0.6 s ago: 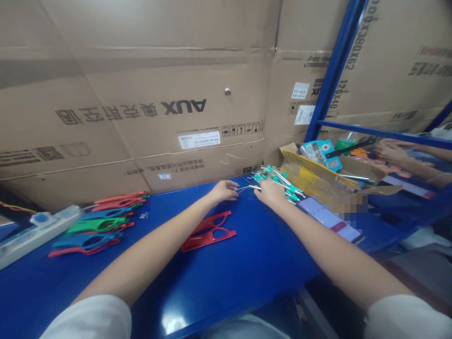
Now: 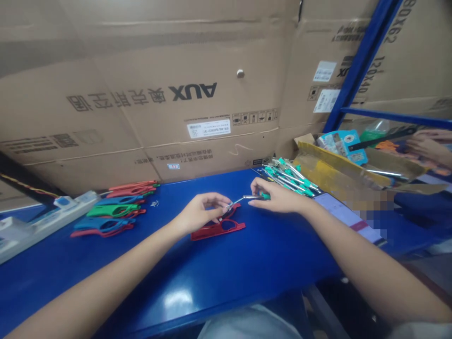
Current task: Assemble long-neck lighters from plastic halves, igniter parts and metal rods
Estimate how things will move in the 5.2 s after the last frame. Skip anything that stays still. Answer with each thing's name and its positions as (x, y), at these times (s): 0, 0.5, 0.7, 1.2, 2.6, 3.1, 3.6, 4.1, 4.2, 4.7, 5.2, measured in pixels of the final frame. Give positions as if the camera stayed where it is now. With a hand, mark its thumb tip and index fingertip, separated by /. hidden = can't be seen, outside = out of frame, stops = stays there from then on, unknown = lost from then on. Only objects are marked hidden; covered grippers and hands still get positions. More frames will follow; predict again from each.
metal rod with green fitting and igniter wires: (253, 197) (234, 213) (231, 217) (229, 218) hidden (226, 219) (241, 219) (246, 221) (246, 221) (248, 222) (245, 226)
left hand: (230, 211)/(230, 204) (221, 222)/(224, 216) (219, 224)/(221, 223) (216, 227)/(220, 222) (221, 226)/(223, 229) (224, 242)/(224, 218) (215, 225)/(218, 220) (216, 229)/(220, 224) (215, 230)/(220, 225) (213, 230)/(218, 231) (213, 231)/(217, 231)
right hand: (250, 203)/(254, 196) (237, 215)/(235, 213) (235, 218)/(232, 213) (235, 219)/(230, 215) (238, 222)/(223, 221) (244, 216)/(228, 216) (243, 224)/(234, 224) (245, 224)/(236, 226) (245, 225)/(236, 226) (245, 226)/(243, 229) (246, 227)/(246, 231)

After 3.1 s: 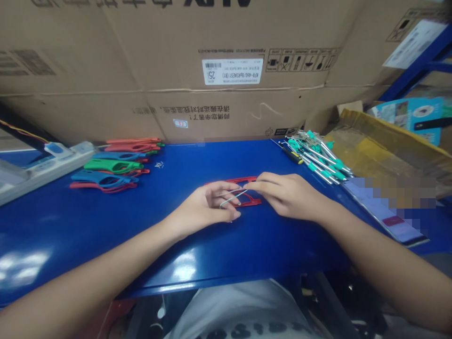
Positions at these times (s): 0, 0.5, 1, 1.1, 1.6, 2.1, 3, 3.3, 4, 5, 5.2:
metal rod with green fitting and igniter wires: (243, 191) (263, 194) (266, 196) (267, 197) (268, 198) (262, 202) (249, 208) (242, 207) (245, 211) (264, 202) (263, 203)
red plastic lighter half: (242, 202) (242, 202) (242, 202) (242, 202) (235, 203) (232, 203) (230, 206) (230, 208) (233, 210) (237, 205) (237, 206)
left hand: (242, 217)/(241, 190) (230, 196)/(234, 191) (230, 200)/(234, 196) (228, 201)/(233, 197) (226, 201)/(230, 203) (225, 202)/(229, 203) (227, 203)/(233, 205) (228, 204)/(234, 207) (233, 213)/(235, 210) stops
right hand: (265, 192)/(245, 188) (263, 200)/(251, 198) (265, 200)/(252, 201) (265, 201)/(253, 201) (264, 202)/(260, 204) (263, 203)/(261, 207) (249, 199)/(251, 195) (238, 200)/(239, 203) (245, 201)/(245, 204) (265, 203)/(269, 200) (261, 204)/(271, 202)

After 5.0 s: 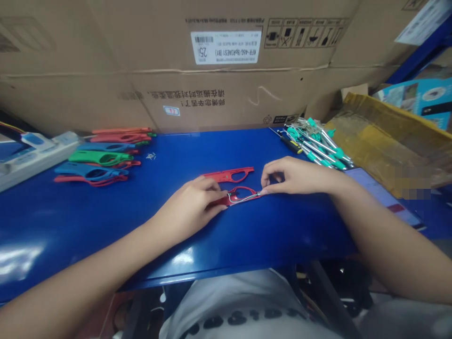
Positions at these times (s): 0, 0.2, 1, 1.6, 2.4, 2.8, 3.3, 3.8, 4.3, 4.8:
metal rod with green fitting and igniter wires: (260, 194) (260, 195) (248, 195) (248, 194) (249, 194) (256, 192) (259, 192) (277, 186) stops
left hand: (225, 205)/(230, 200) (225, 206)/(231, 199) (226, 202)/(237, 196) (223, 204)/(230, 202) (219, 211)/(229, 203) (221, 205)/(232, 202) (221, 204)/(231, 201) (224, 200)/(237, 193) (225, 208)/(239, 206) (228, 205)/(242, 201)
right hand: (262, 194)/(266, 191) (258, 195)/(267, 193) (245, 200)/(245, 201) (246, 196)/(247, 196) (246, 196)/(247, 198) (248, 198)/(246, 201) (249, 182)/(246, 186) (312, 145)/(309, 144) (315, 145)/(317, 144) (298, 141)/(288, 136)

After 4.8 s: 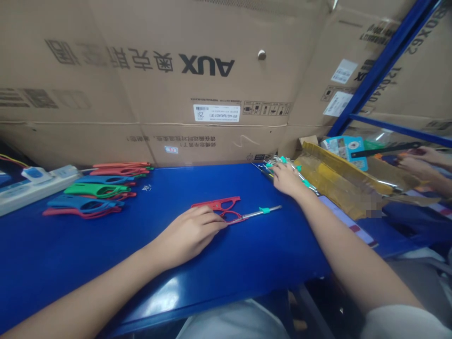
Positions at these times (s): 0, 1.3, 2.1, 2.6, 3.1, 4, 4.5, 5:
small green plastic trigger: hidden hidden (264, 168) (258, 184) (259, 185) (249, 194) (253, 188) (255, 188)
black and yellow screwdriver: (268, 174) (268, 174) (268, 174) (257, 174) (258, 175) (260, 176) (260, 176) (256, 173)
left hand: (218, 231)/(230, 227) (217, 233)/(227, 234) (215, 224)/(224, 220) (213, 222)/(222, 218) (213, 222)/(221, 217) (213, 220)/(223, 211) (215, 223)/(224, 214) (214, 223)/(225, 216)
right hand: (275, 174)/(267, 170) (274, 173)/(273, 172) (262, 169)/(264, 173) (259, 179)/(261, 183) (276, 181)/(271, 177) (252, 193)/(247, 192) (254, 186)/(252, 190) (264, 180)/(260, 171)

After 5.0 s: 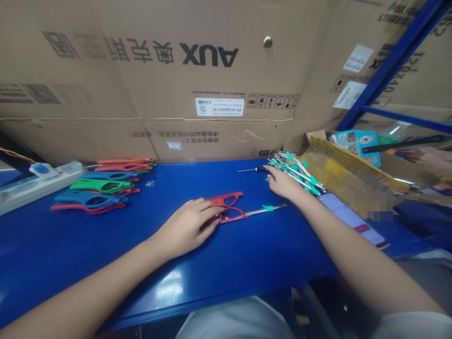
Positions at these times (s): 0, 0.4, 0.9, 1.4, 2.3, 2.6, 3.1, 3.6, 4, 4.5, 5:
metal rod with green fitting and igniter wires: (263, 210) (263, 210) (263, 210) (263, 210) (263, 210) (263, 210) (263, 210) (248, 221) (247, 216) (250, 210) (248, 210)
red plastic lighter half: (222, 216) (222, 216) (222, 216) (221, 217) (216, 221) (215, 223) (215, 223) (219, 220) stops
small green plastic trigger: (259, 185) (260, 185) (260, 185) (250, 188) (228, 217) (226, 218) (227, 218) (227, 223) (227, 222) (228, 216) (227, 216)
black and yellow screwdriver: (260, 169) (258, 172) (266, 168) (269, 170) stops
left hand: (217, 220)/(228, 213) (219, 222)/(229, 214) (217, 223)/(228, 214) (218, 224)/(225, 216) (218, 227)/(224, 218) (216, 227)/(221, 219) (215, 229)/(225, 214) (224, 221)/(224, 217) (222, 220)/(223, 217) (217, 219)/(221, 216) (218, 220)/(221, 218)
right hand: (268, 176)/(264, 167) (263, 176)/(260, 177) (270, 172)/(270, 168) (253, 192)/(258, 195) (237, 216)/(238, 220) (238, 218)/(238, 223) (236, 220)/(233, 223) (236, 225)/(232, 224) (240, 224)/(238, 213) (241, 218)/(247, 214) (244, 211)/(247, 213)

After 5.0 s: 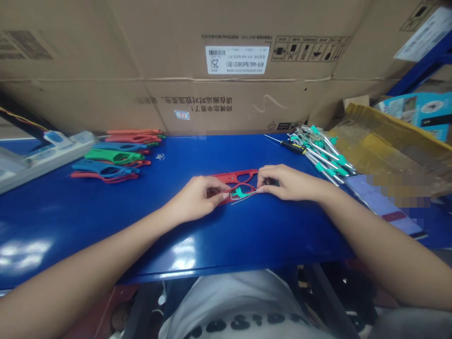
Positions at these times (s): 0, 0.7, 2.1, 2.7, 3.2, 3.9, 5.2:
metal rod with green fitting and igniter wires: (263, 187) (269, 190) (263, 195) (262, 197) (265, 195) (279, 189) (279, 189)
red plastic lighter half: (231, 194) (235, 194) (238, 199) (238, 201) (236, 199) stops
left hand: (230, 196)/(233, 194) (231, 201)/(241, 191) (230, 210)/(241, 209) (229, 215)/(238, 212) (232, 210)/(240, 206) (230, 202)/(245, 201) (229, 203)/(244, 205)
right hand: (258, 189)/(261, 191) (258, 196)/(257, 192) (258, 200)/(260, 199) (257, 201)/(256, 201) (256, 201)/(255, 200) (304, 143)/(302, 138) (319, 127)/(328, 124)

